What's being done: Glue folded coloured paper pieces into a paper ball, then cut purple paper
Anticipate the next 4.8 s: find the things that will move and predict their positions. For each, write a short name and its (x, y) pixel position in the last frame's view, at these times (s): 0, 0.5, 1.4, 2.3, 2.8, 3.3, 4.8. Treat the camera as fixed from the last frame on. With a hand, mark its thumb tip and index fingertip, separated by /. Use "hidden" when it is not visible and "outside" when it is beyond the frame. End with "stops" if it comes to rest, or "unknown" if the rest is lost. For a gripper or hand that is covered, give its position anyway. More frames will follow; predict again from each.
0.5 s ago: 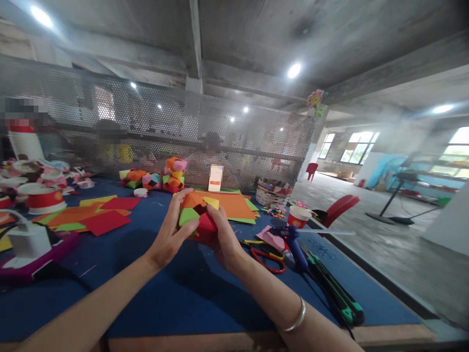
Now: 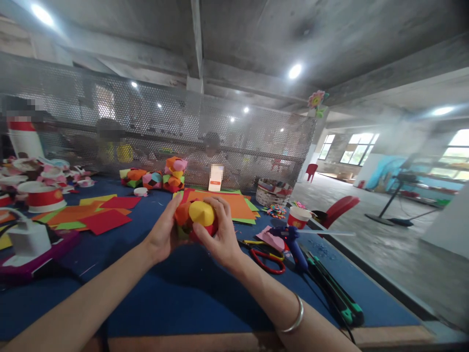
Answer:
multicoloured paper ball: (195, 217) (199, 221) (203, 220) stops
left hand: (185, 198)/(203, 205) (197, 207)/(202, 201) (203, 227)/(207, 201) (206, 224)/(206, 206) (208, 223)/(204, 207) (208, 222)/(203, 206) (207, 219)/(202, 206)
right hand: (197, 224)/(202, 202) (206, 216)/(210, 196) (205, 212)/(211, 198) (209, 213)/(208, 206) (211, 212)/(210, 207) (213, 214)/(211, 207) (215, 214)/(213, 206)

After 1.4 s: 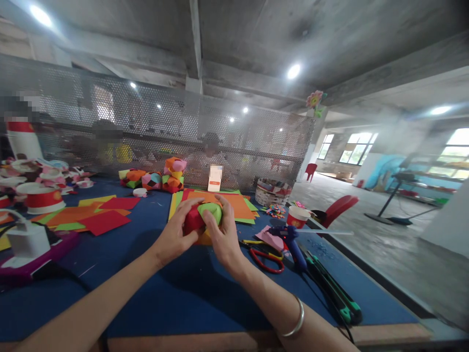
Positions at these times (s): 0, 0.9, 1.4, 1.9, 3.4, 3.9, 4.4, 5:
right hand: (205, 212)/(210, 198) (209, 213)/(207, 206) (210, 212)/(209, 208) (212, 214)/(210, 207) (214, 215)/(213, 206) (214, 215)/(212, 206) (211, 213)/(211, 206) unknown

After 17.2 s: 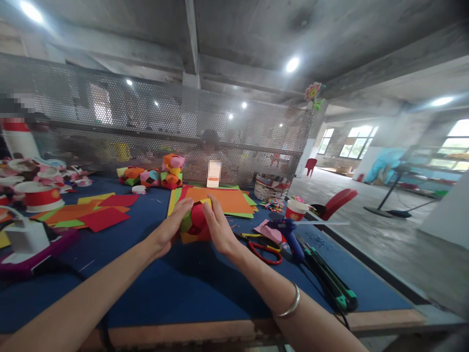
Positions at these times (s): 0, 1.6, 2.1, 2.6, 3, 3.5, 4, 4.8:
multicoloured paper ball: (196, 221) (195, 217) (193, 221) (193, 219) (194, 221) (195, 213) (143, 182) (155, 183)
left hand: (193, 200)/(196, 199) (194, 199)/(196, 196) (191, 200)/(201, 207) (191, 199)/(192, 195) (195, 202)/(197, 201) (200, 221)/(196, 196) (160, 184)/(134, 171) (168, 189)/(144, 177)
right hand: (202, 203)/(204, 195) (205, 203)/(203, 198) (200, 205)/(203, 192) (202, 202)/(199, 203) (203, 204)/(203, 206) (203, 203)/(207, 194) (210, 200)/(212, 196) (196, 217)/(197, 206)

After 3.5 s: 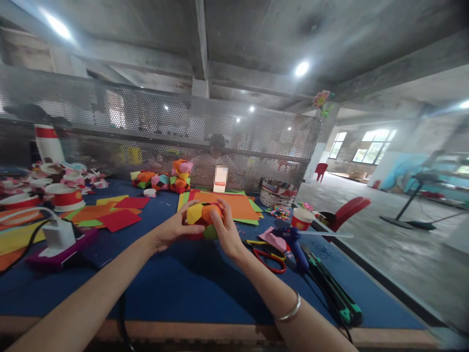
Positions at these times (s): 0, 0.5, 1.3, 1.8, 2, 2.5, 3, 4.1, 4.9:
multicoloured paper ball: (203, 219) (156, 187) (165, 187) stops
stack of coloured paper sheets: (227, 206) (227, 206) (227, 206) (227, 206) (220, 203) stops
left hand: (207, 227)/(203, 202) (171, 190)/(147, 177) (177, 193)/(156, 181) (180, 198)/(173, 197) (182, 204)/(179, 201) (189, 200)/(188, 196) (186, 205)/(187, 199) (180, 208)/(178, 202) (190, 213)/(189, 205)
right hand: (211, 210)/(214, 200) (217, 207)/(218, 202) (203, 223)/(205, 211) (208, 226)/(206, 216) (213, 218)/(210, 211) (201, 220)/(203, 211) (212, 218)/(204, 218) (217, 208)/(210, 211) (208, 213)/(206, 212)

